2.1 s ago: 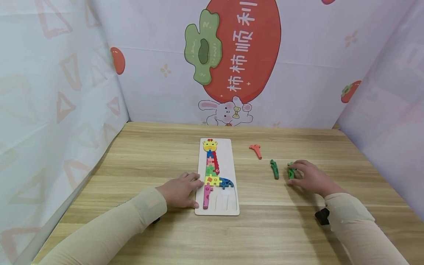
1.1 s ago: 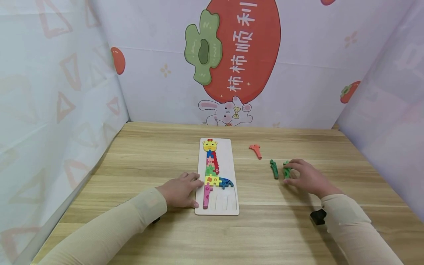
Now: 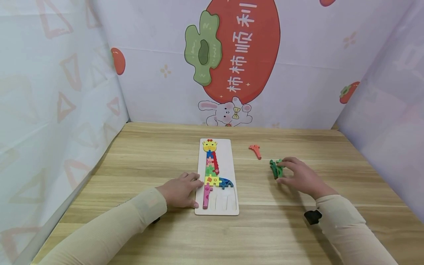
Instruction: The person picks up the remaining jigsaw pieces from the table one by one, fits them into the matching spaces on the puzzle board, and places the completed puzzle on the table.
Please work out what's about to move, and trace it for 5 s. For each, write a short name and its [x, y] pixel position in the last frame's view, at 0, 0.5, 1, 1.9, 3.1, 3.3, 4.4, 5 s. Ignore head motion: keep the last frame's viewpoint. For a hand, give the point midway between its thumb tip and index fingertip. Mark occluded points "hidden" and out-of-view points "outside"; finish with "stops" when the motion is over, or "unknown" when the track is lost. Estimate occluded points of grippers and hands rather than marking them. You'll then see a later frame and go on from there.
light green giraffe leg puzzle piece: [280, 169] [277, 169] [274, 169] [267, 170] [259, 170] [258, 170] [251, 170] [245, 171]
right hand: [278, 174] [276, 174] [272, 175] [266, 175] [258, 175] [256, 175] [249, 176] [243, 177]

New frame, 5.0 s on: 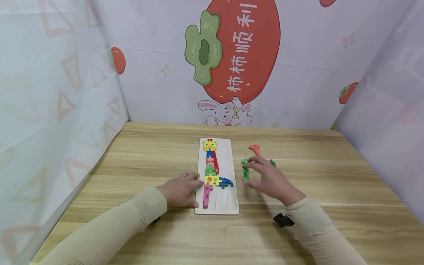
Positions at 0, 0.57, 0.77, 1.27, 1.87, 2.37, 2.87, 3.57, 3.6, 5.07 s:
light green giraffe leg puzzle piece: [245, 171] [239, 173] [237, 174] [231, 176] [225, 179] [223, 181] [220, 184] [218, 188] [218, 188] [214, 193]
right hand: [243, 176] [236, 179] [234, 181] [228, 184] [222, 186] [219, 188] [217, 190] [214, 192] [214, 192] [210, 200]

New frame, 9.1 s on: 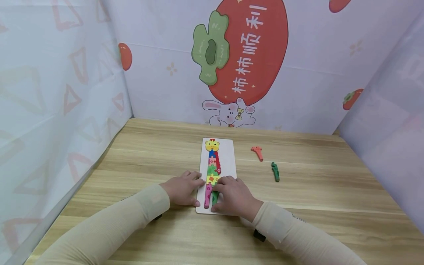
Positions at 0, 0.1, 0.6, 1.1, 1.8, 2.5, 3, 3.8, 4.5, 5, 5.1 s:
right hand: [210, 203] [210, 202] [211, 202] [211, 202] [212, 200] [215, 190] [220, 185] [225, 180] [229, 177] [233, 172] [234, 172]

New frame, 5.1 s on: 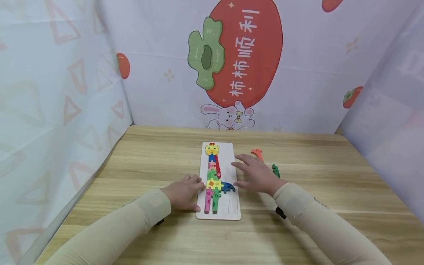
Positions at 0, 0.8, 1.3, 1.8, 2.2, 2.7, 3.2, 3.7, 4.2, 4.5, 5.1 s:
right hand: [233, 175] [238, 171] [242, 167] [244, 166] [247, 164] [249, 163] [251, 161] [254, 161] stops

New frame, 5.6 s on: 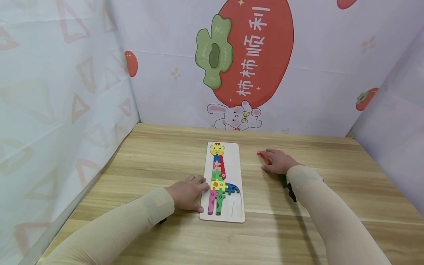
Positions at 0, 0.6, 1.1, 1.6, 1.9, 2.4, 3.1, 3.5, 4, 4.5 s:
orange giraffe leg puzzle piece: [265, 157] [265, 157] [265, 157] [263, 154] [262, 154] [261, 153] [260, 151] stops

